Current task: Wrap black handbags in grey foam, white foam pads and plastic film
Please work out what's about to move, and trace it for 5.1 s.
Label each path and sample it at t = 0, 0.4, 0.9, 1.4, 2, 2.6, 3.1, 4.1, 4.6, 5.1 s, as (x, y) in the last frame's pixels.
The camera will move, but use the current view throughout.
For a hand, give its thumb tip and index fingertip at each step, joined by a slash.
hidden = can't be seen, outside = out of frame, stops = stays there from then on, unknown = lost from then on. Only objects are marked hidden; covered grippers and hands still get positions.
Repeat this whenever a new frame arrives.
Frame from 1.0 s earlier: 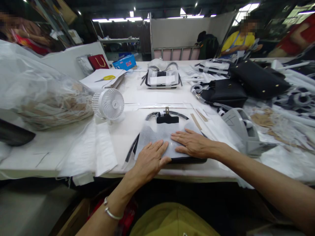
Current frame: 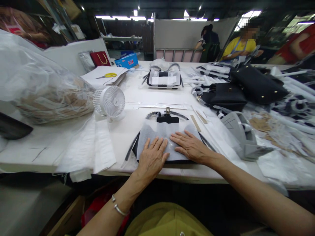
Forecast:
left hand: (167, 152)/(168, 141) (169, 151)/(167, 141) (170, 151)/(166, 146) (169, 153)/(174, 146) (169, 153)/(171, 145) (169, 155)/(171, 150) (169, 156)/(171, 150) (169, 156)/(171, 154) (169, 156)/(173, 150) (171, 149)/(171, 147)
right hand: (175, 148)/(169, 138) (179, 148)/(168, 145) (176, 151)/(169, 144) (177, 149)/(171, 143) (174, 147)/(169, 146) (172, 147)/(168, 146) (173, 148)/(172, 148) stops

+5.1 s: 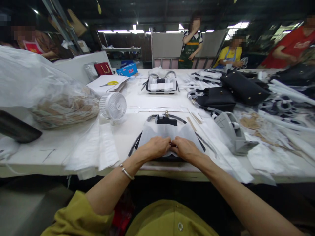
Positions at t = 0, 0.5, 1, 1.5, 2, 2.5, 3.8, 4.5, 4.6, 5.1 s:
left hand: (169, 146)/(169, 145) (167, 143)/(170, 143) (168, 143)/(168, 132) (164, 136)/(164, 132) (167, 138)/(164, 136) (168, 137)/(161, 129) (166, 134)/(159, 132) (167, 136)/(163, 129) (167, 136)/(162, 128) (170, 137)/(162, 131)
right hand: (171, 148)/(171, 148) (175, 138)/(171, 141) (171, 139)/(166, 134) (168, 139)/(166, 132) (169, 137)/(167, 133) (170, 137)/(170, 132) (171, 132)/(177, 133) (171, 133)/(173, 131) (170, 134)/(169, 129) (169, 136)/(168, 129)

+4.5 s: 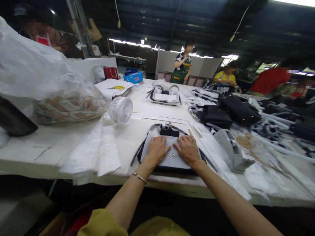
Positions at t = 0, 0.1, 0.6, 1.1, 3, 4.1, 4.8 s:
left hand: (170, 146)/(166, 138) (170, 146)/(166, 138) (173, 148)/(165, 141) (174, 148)/(163, 142) (172, 148)/(172, 143) (179, 160)/(173, 143) (179, 161)/(172, 144)
right hand: (174, 143)/(176, 141) (173, 145)/(172, 139) (172, 146)/(170, 139) (171, 145)/(174, 143) (170, 141)/(176, 141) (181, 138)/(180, 133) (171, 127)/(171, 128)

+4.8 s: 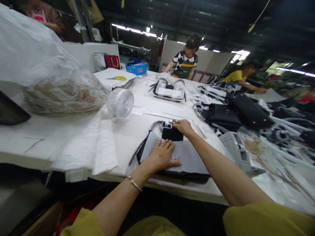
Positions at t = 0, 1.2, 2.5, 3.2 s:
left hand: (181, 164)/(174, 144) (180, 162)/(171, 150) (168, 175)/(176, 169) (169, 176)/(178, 164)
right hand: (174, 125)/(174, 127) (177, 149)/(174, 147) (178, 164)/(174, 166) (176, 163)/(172, 160)

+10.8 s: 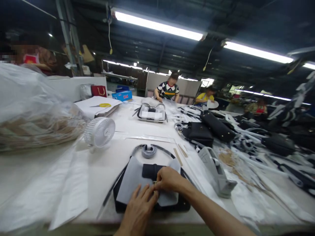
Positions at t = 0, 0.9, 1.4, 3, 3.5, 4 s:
black handbag with gold clasp: (152, 180) (152, 179) (151, 180) (161, 170) stops
left hand: (148, 199)/(159, 192) (152, 203)/(160, 196) (151, 207)/(162, 196) (133, 182)/(146, 172) unknown
right hand: (157, 188)/(157, 187) (157, 190)/(159, 191) (159, 188)/(156, 189) (170, 184)/(163, 174) (165, 197)/(162, 176) (164, 199)/(162, 176)

